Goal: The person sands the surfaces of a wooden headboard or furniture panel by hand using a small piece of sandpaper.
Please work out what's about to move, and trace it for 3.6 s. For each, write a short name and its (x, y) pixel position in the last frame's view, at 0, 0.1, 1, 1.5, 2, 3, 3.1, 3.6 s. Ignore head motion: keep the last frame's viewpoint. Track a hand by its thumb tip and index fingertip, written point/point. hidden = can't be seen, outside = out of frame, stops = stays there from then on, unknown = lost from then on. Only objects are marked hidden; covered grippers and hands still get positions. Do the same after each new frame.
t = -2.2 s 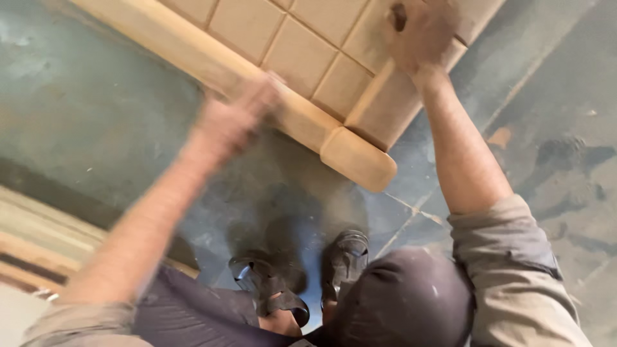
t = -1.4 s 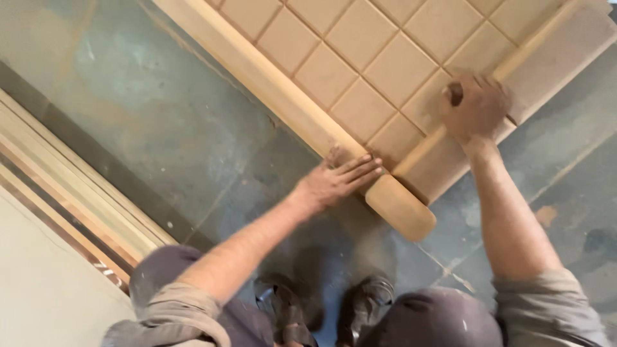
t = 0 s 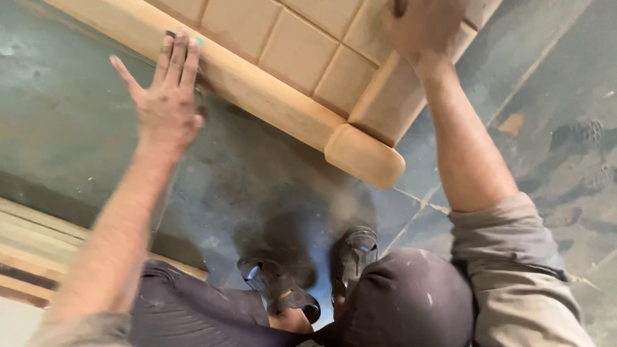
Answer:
small folded sandpaper piece, brown with green backing: (187, 40) (248, 76) (192, 37) (287, 95) (322, 114) (226, 42) (292, 87) (154, 4)
small folded sandpaper piece, brown with green backing: (399, 7) (400, 6) (408, 1) outside (404, 3) (403, 20) (403, 14) (412, 3)
left hand: (204, 109)/(194, 41) (251, 144)/(257, 84) (195, 84)/(205, 41) (271, 119)/(294, 99) (316, 142)/(335, 111) (229, 94)/(246, 43) (284, 124)/(304, 79) (173, 72)/(171, 1)
right hand: (391, 7)/(404, 13) (391, 6)/(403, 13) (405, 4)/(407, 2) outside (402, 6)/(408, 5) (394, 9)/(410, 28) (397, 6)/(411, 21) (408, 7)/(412, 9)

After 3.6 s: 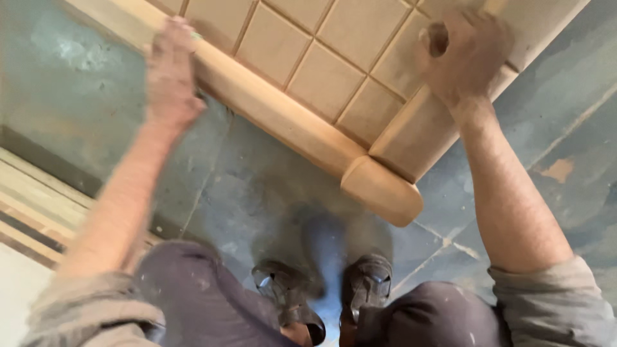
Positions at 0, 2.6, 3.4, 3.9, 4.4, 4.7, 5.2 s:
small folded sandpaper piece, brown with green backing: (183, 33) (285, 112) hidden hidden hidden hidden hidden
small folded sandpaper piece, brown with green backing: (437, 40) (371, 185) (320, 148) (318, 148) (195, 64) (224, 105) (261, 106)
left hand: (197, 93)/(198, 31) (289, 137)/(293, 118) unknown
right hand: (432, 43)/(436, 45) (374, 192)/(371, 173) (278, 166)/(314, 143) (284, 173)/(312, 141) (188, 108)/(193, 58) (229, 137)/(206, 84) (271, 150)/(255, 103)

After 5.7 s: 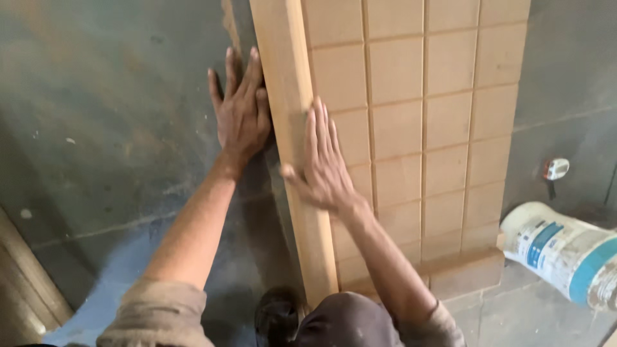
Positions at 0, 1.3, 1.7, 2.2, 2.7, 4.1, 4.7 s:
small folded sandpaper piece, brown with green backing: (314, 116) (316, 94) (305, 43) (303, 68) outside outside outside
left hand: (263, 89)/(258, 54) (265, 78)/(255, 46) (263, 78)/(259, 46) (255, 15)/outside outside outside (268, 8)/outside
right hand: (281, 169)/(315, 111) (316, 133)/(312, 96) (305, 79)/(301, 31) (302, 106)/(298, 65) outside outside outside

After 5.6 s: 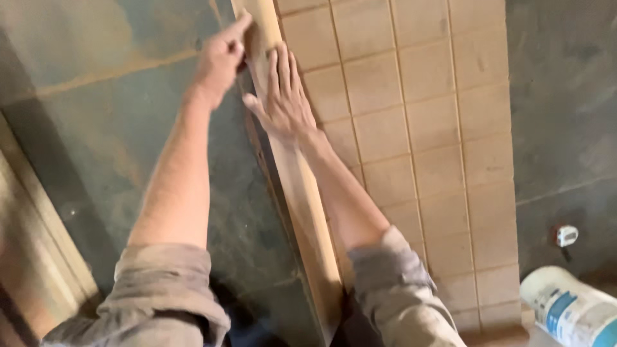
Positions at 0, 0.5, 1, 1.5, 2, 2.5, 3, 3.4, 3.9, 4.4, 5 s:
small folded sandpaper piece, brown with green backing: hidden hidden (265, 164) (262, 164) (268, 158) (263, 158) hidden hidden hidden hidden (277, 171)
small folded sandpaper piece, brown with green backing: (277, 58) (287, 136) (292, 136) (264, 43) (306, 166) (238, 32) (280, 112) (290, 164) (293, 169) (284, 136) (307, 181)
left hand: (243, 44)/(245, 11) (279, 176)/(268, 156) (277, 176)/(260, 157) (272, 179)/(266, 159) (277, 172)/(271, 155) (273, 174)/(270, 154) (279, 172)/(269, 155) (287, 175)/(271, 158) (278, 178)/(266, 161) (277, 181)/(277, 162) (279, 178)/(277, 161)
right hand: (246, 107)/(275, 60) (261, 175)/(286, 131) (271, 173)/(291, 127) (238, 89)/(266, 43) (306, 184)/(306, 163) (244, 66)/(232, 37) (258, 149)/(283, 102) (277, 199)/(286, 154) (279, 212)/(294, 168) (271, 179)/(290, 138) (291, 226)/(308, 185)

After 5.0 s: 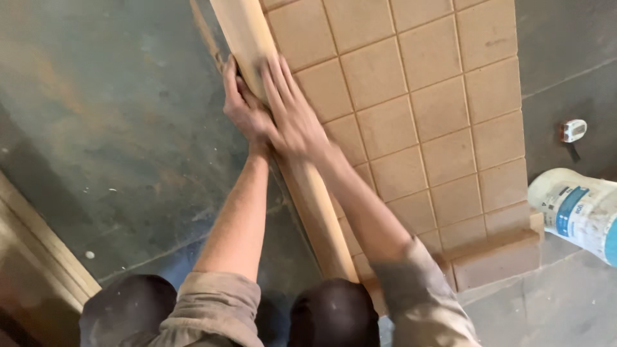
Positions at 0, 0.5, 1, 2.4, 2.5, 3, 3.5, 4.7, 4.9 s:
small folded sandpaper piece, brown with green backing: (268, 68) (287, 120) (327, 212) (321, 203) (314, 192) (285, 149) (272, 99) (285, 114) (291, 155)
left hand: (238, 79)/(233, 61) (235, 81)/(227, 61) (246, 78)/(221, 61) (244, 96)/(247, 83) (251, 115)/(265, 112) (246, 124)/(264, 116) (231, 91)/(247, 86) (221, 91)/(260, 88) (214, 95)/(254, 88)
right hand: (259, 129)/(272, 78) (273, 169)/(289, 122) (325, 230)/(328, 213) (321, 225)/(321, 196) (298, 226)/(314, 186) (255, 189)/(281, 139) (240, 145)/(278, 93) (238, 160)/(286, 120) (251, 192)/(291, 146)

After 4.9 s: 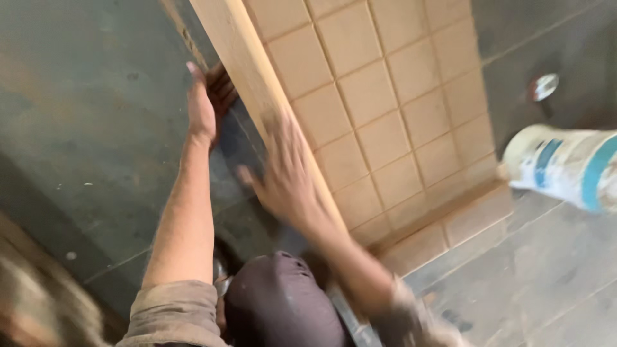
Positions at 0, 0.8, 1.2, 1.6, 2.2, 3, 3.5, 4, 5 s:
small folded sandpaper piece, brown with green backing: hidden hidden hidden hidden hidden hidden hidden (268, 107) (339, 185)
small folded sandpaper piece, brown with green backing: (277, 123) (240, 56) (277, 146) (234, 40) (248, 62) (392, 194) (362, 177) (431, 148) hidden
left hand: (193, 66)/(235, 61) (198, 73)/(235, 69) (198, 79)/(235, 76) (199, 76)/(237, 74) (196, 73)/(233, 71) (330, 262)/(353, 247) (299, 129)/(281, 96) (290, 124)/(263, 85) (333, 184)/(345, 176)
right hand: (239, 164)/(276, 114) (222, 122)/(243, 57) (259, 190)/(271, 127) (244, 105)/(235, 45) (259, 121)/(249, 56) (403, 186)/(394, 180) (371, 173)/(361, 173) (427, 135)/(432, 126) unknown

